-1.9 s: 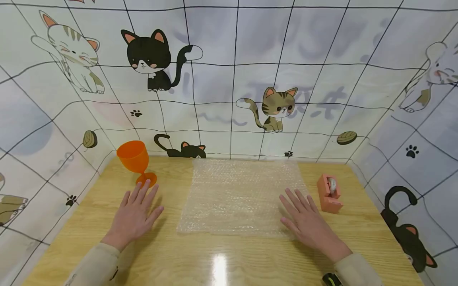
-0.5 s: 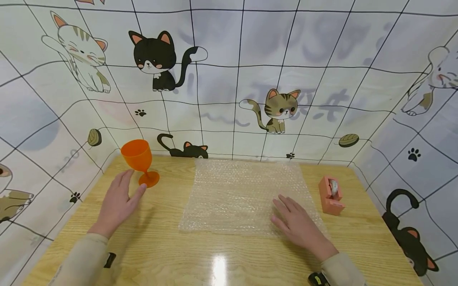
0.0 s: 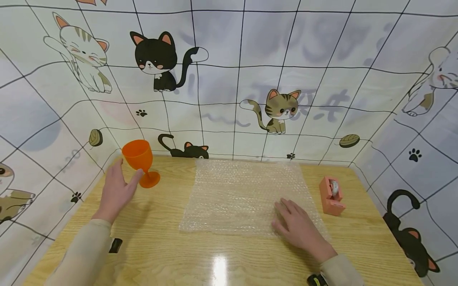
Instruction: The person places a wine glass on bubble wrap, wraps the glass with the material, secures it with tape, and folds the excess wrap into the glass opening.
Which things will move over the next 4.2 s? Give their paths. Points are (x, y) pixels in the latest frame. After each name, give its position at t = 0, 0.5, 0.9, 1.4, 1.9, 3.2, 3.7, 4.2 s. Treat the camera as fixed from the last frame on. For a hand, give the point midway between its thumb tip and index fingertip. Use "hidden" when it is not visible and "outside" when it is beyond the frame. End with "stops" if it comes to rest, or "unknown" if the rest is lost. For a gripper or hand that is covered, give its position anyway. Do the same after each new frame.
orange plastic wine glass: (141, 161) (141, 161) (141, 161) (141, 160) (142, 160) (150, 164) (152, 166) (156, 167)
clear bubble wrap sheet: (249, 197) (249, 197) (249, 196) (246, 196) (243, 197) (239, 196) (234, 196) (232, 196)
left hand: (133, 164) (132, 152) (134, 150) (140, 152) (141, 153) (149, 156) (151, 159) (155, 160)
right hand: (277, 213) (277, 215) (277, 215) (274, 216) (271, 216) (264, 216) (260, 216) (257, 216)

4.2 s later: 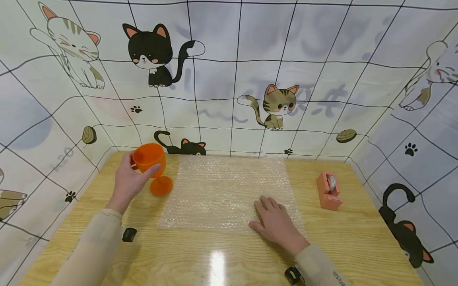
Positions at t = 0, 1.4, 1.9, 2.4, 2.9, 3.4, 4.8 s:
orange plastic wine glass: (152, 165) (158, 168) (158, 168) (161, 168) (169, 167) (176, 168) (199, 173)
clear bubble wrap sheet: (230, 193) (223, 192) (218, 192) stops
left hand: (151, 158) (158, 162) (158, 161) (161, 162) (170, 162) (178, 163) (202, 168)
right hand: (256, 212) (247, 211) (246, 209) (251, 209) (257, 212) (265, 213) (274, 216)

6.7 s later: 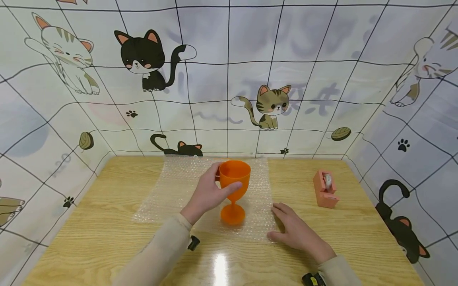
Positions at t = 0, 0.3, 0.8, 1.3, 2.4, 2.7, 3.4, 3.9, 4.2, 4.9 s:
orange plastic wine glass: (234, 185) (240, 187) (245, 190) (252, 195) (256, 198) (256, 198) stops
left hand: (239, 175) (244, 174) (249, 174) (255, 177) (258, 183) (257, 184) (259, 185) (259, 187) (257, 186) (255, 188)

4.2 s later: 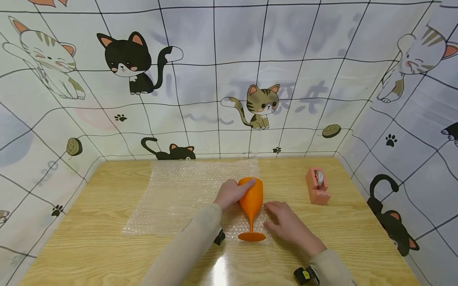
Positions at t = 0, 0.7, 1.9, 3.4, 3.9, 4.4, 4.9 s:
orange plastic wine glass: (251, 202) (249, 202) (245, 203) (230, 203) (227, 203) (224, 204) (222, 204)
clear bubble wrap sheet: (203, 198) (201, 199) (200, 200) (192, 199) stops
left hand: (250, 186) (248, 188) (241, 188) (224, 187) (225, 189) (224, 192) (222, 192)
right hand: (267, 215) (267, 216) (258, 200) (242, 193) (237, 195) (232, 195) (229, 193)

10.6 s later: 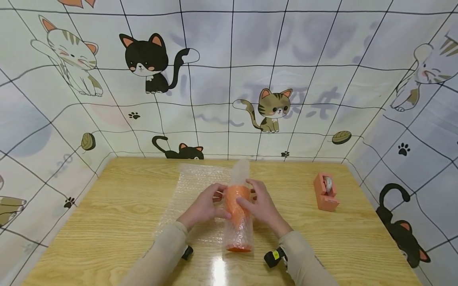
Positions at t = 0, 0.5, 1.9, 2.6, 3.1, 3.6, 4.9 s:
orange plastic wine glass: (238, 212) (238, 212) (232, 211) (234, 210) (232, 210) (230, 210) (227, 212)
left hand: (233, 203) (232, 202) (224, 204) stops
right hand: (244, 189) (244, 190) (237, 191) (237, 192) (234, 194) (232, 195) (236, 192)

